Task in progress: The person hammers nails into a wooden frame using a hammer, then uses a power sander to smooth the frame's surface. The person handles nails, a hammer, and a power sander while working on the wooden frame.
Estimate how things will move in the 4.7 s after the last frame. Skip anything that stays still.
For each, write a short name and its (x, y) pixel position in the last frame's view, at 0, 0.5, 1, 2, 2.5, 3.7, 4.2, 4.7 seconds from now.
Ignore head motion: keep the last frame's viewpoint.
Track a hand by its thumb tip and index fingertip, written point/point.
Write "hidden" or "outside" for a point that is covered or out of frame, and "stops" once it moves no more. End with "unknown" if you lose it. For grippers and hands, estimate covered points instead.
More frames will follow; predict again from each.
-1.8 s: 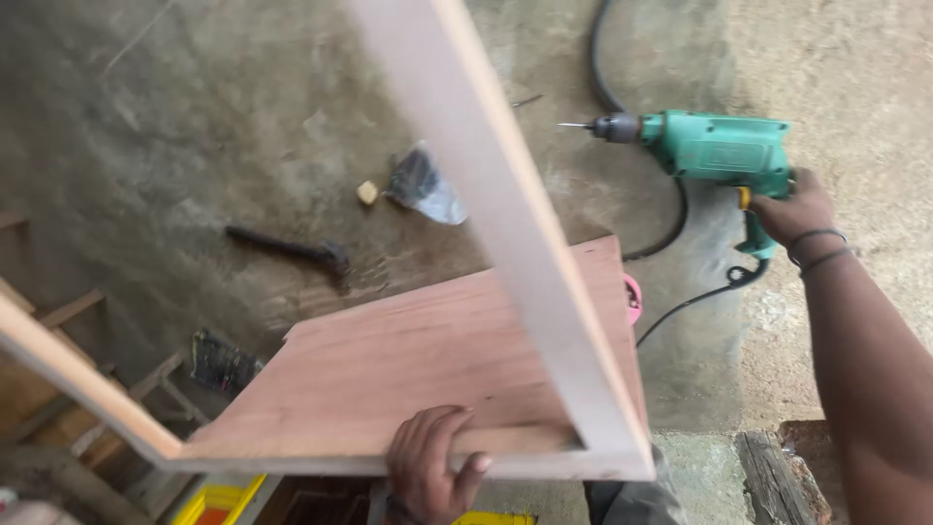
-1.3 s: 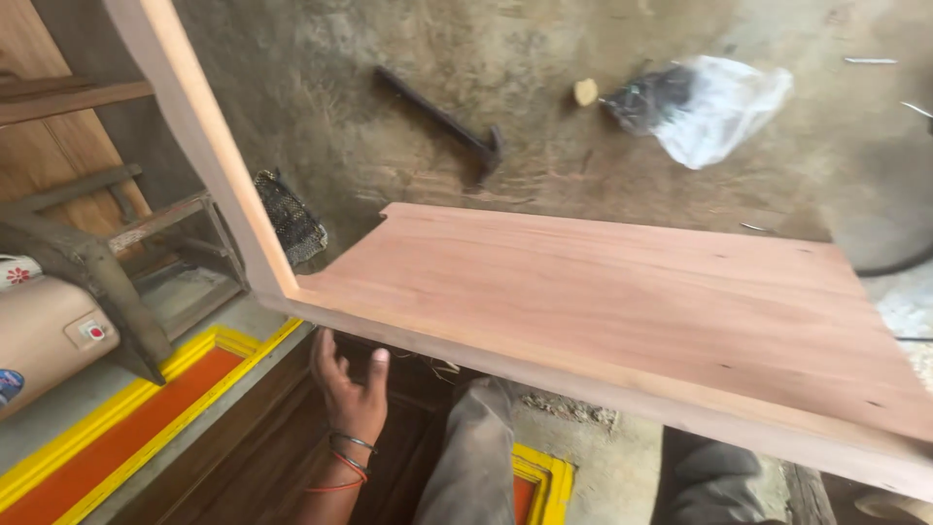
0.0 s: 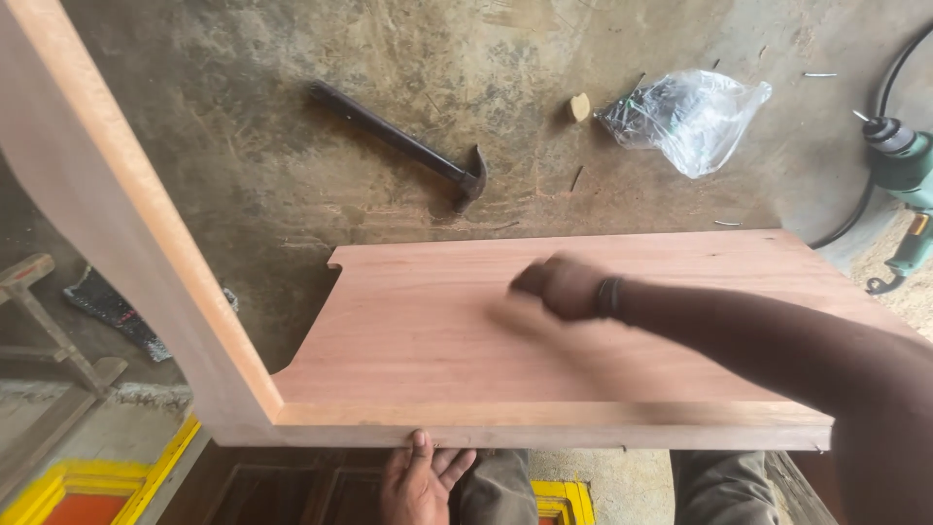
wooden frame with side panel: (525, 379) (526, 374) (526, 367) (473, 381) (574, 409) (505, 393) (503, 450) (499, 434)
claw hammer: (408, 146) (408, 146) (408, 146) (434, 143) outside outside outside outside
small metal nail: hidden hidden (566, 148) (363, 372) hidden hidden (448, 494) (443, 481)
right hand: (548, 296)/(512, 287) (630, 82)/(637, 92) (584, 127)/(581, 127) (469, 184)/(471, 172) outside (428, 514)/(415, 502) outside outside

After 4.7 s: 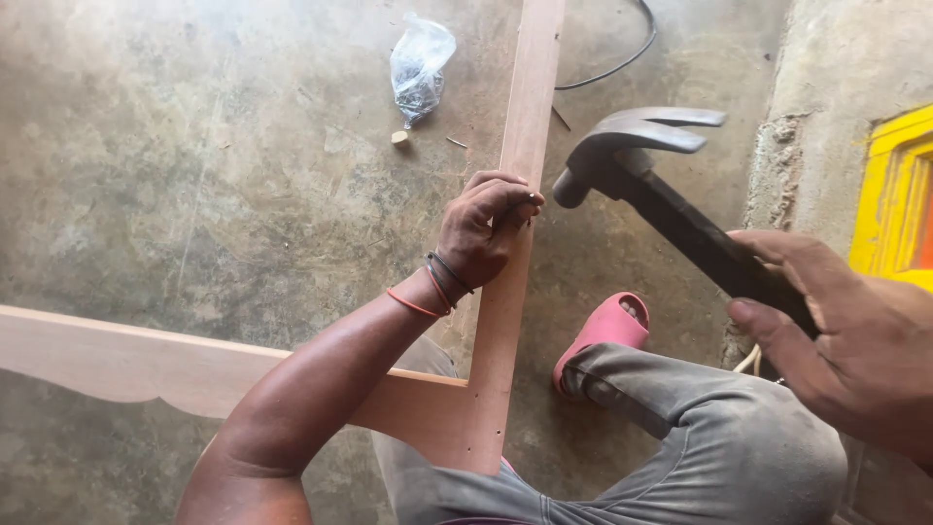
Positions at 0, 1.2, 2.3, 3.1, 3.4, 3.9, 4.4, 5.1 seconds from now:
wooden frame with side panel: (522, 153) (523, 151) (517, 193) stops
claw hammer: (685, 226) (644, 226) (622, 240) (621, 230) (613, 248) (602, 248) (618, 243) (625, 225)
small metal nail: (532, 200) (539, 206) (529, 219) stops
left hand: (529, 208)/(536, 201) (532, 219)/(536, 214) (524, 252)/(498, 208) (515, 245)/(492, 205) stops
right hand: (733, 307)/(739, 239) (684, 299)/(688, 202) (668, 315)/(674, 225) (656, 308)/(669, 212) (647, 313)/(661, 225) (635, 318)/(638, 224) (648, 315)/(660, 231) (656, 313)/(671, 218)

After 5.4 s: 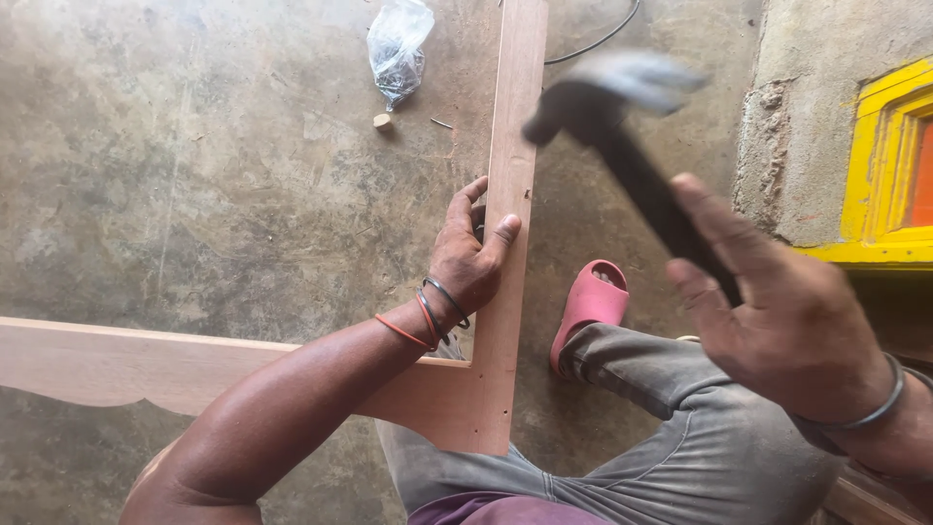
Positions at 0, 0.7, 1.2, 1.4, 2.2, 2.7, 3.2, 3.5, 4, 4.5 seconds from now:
claw hammer: (649, 190) (614, 222) (597, 223) (641, 186) (600, 226) (614, 218) (590, 305) (567, 292) (586, 290) (536, 306)
left hand: (513, 221)/(484, 180) (513, 218)/(487, 178) (511, 215)/(485, 176) (510, 216)/(483, 176) (509, 215)/(485, 174) (509, 216)/(485, 174) (494, 212)/(493, 168) (486, 222)/(483, 186) (494, 222)/(491, 190) (497, 216)/(493, 175)
right hand: (672, 279)/(690, 178) (643, 294)/(640, 210) (636, 297)/(628, 212) (664, 282)/(686, 187) (639, 295)/(636, 214) (645, 284)/(653, 211) (575, 312)/(585, 312) (549, 300)/(577, 299) (523, 291)/(524, 219) (527, 334)/(546, 324)

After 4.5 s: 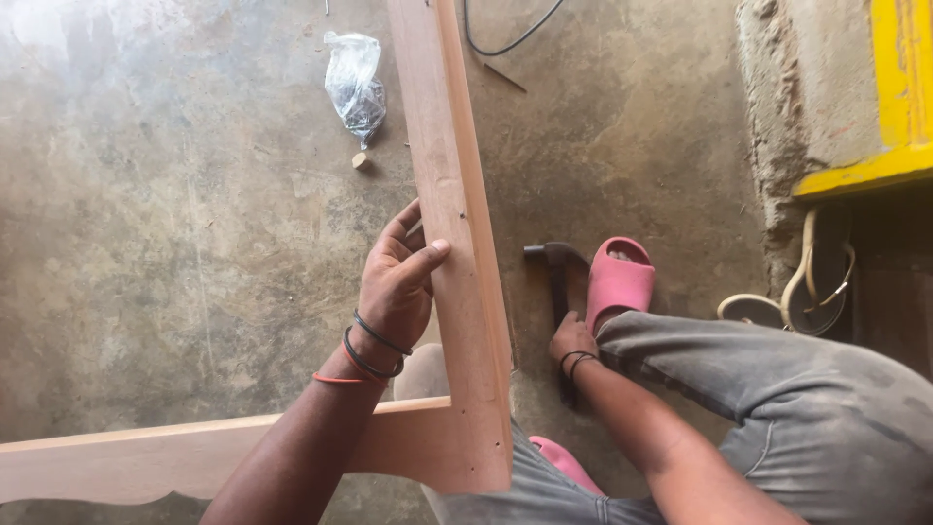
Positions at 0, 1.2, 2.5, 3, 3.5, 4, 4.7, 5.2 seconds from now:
wooden frame with side panel: (443, 193) (458, 173) (455, 183) (457, 181) (462, 180) (465, 176) (458, 169) (454, 165)
claw hammer: (560, 299) (564, 183) (513, 196) (538, 235) (565, 197) (565, 204) (532, 244) (521, 244)
left hand: (442, 246)/(436, 201) (454, 247)/(447, 201) (439, 237)/(461, 226) (457, 252)/(467, 245) (465, 257)/(470, 248) (467, 254)/(470, 244) (463, 255)/(462, 215) (463, 249)/(464, 210)
right hand: (557, 331)/(574, 315) (592, 301)/(560, 207) (503, 275)/(486, 234) (522, 292)/(534, 283) (570, 276)/(596, 226) (572, 272)/(592, 227) (560, 302)/(578, 274) (546, 301)/(568, 269)

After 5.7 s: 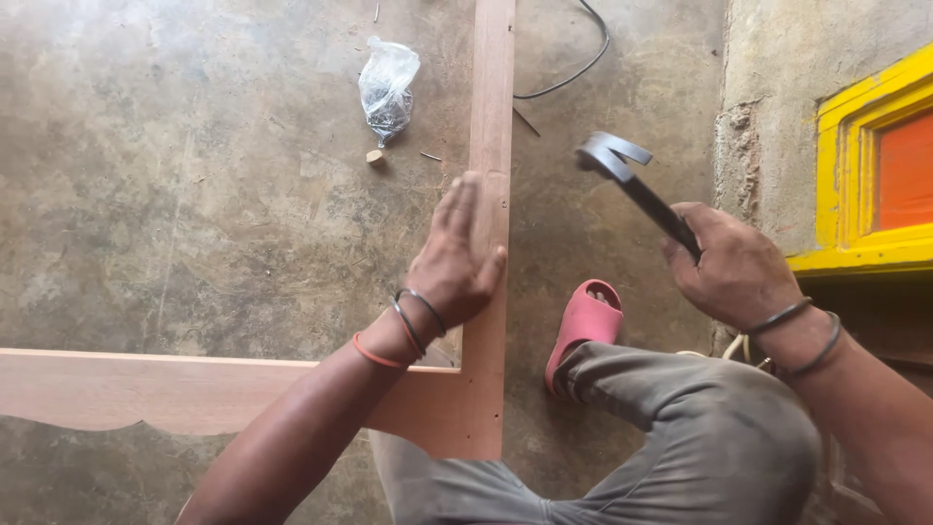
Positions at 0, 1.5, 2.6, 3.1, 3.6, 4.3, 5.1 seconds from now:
claw hammer: (653, 207) (611, 161) (625, 244) (688, 178) (720, 174) outside (775, 5)
left hand: (498, 247)/(456, 178) (609, 200)/(593, 148) (528, 188)/(530, 145) (524, 180)/(519, 164) (532, 178)/(519, 166) (532, 182)/(519, 173) (520, 178)/(512, 173)
right hand: (664, 241)/(670, 215) (606, 188)/(605, 184) (628, 273)/(632, 287) (740, 250)/(733, 227) (750, 243)/(752, 188) (703, 153)/(692, 73) (742, 151)/(735, 61)

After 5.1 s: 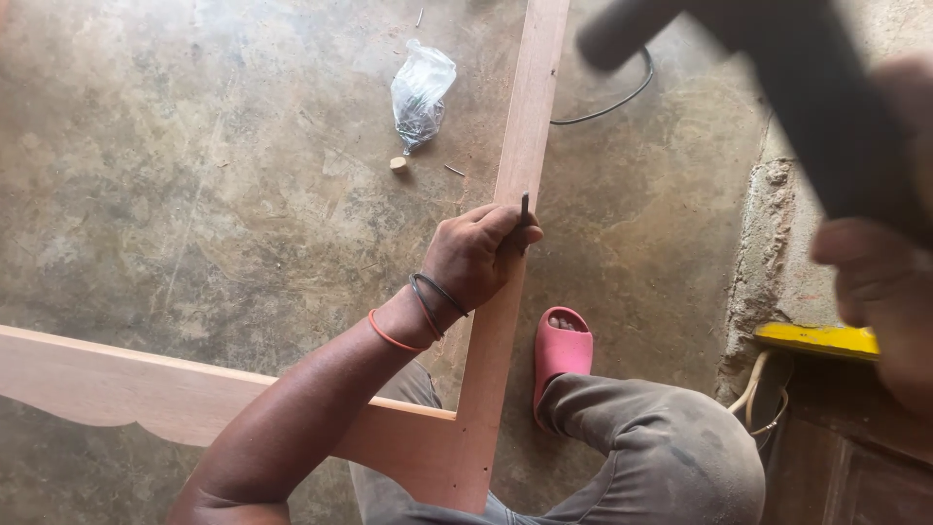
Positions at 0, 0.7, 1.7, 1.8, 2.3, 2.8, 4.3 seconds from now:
wooden frame with side panel: (518, 178) (518, 178) (518, 178) (518, 178) (518, 178) (518, 178) (517, 225)
claw hammer: (831, 117) (672, 224) (656, 215) (660, 204) (674, 223) (672, 233) (604, 266)
dark metal nail punch: (523, 213) (527, 216) (536, 223) (539, 221) (537, 223) (534, 222) (493, 241)
left hand: (538, 232)/(530, 225) (541, 234)/(533, 226) (548, 241)/(534, 231) (548, 243)/(537, 232) (549, 241)/(535, 232) (546, 242)/(534, 232) (495, 229)/(504, 239)
right hand: (772, 261)/(779, 167) (695, 291)/(697, 190) (691, 307)/(674, 204) (695, 294)/(690, 184) (714, 298)/(697, 188) (694, 299)/(682, 186) (569, 299)/(570, 282)

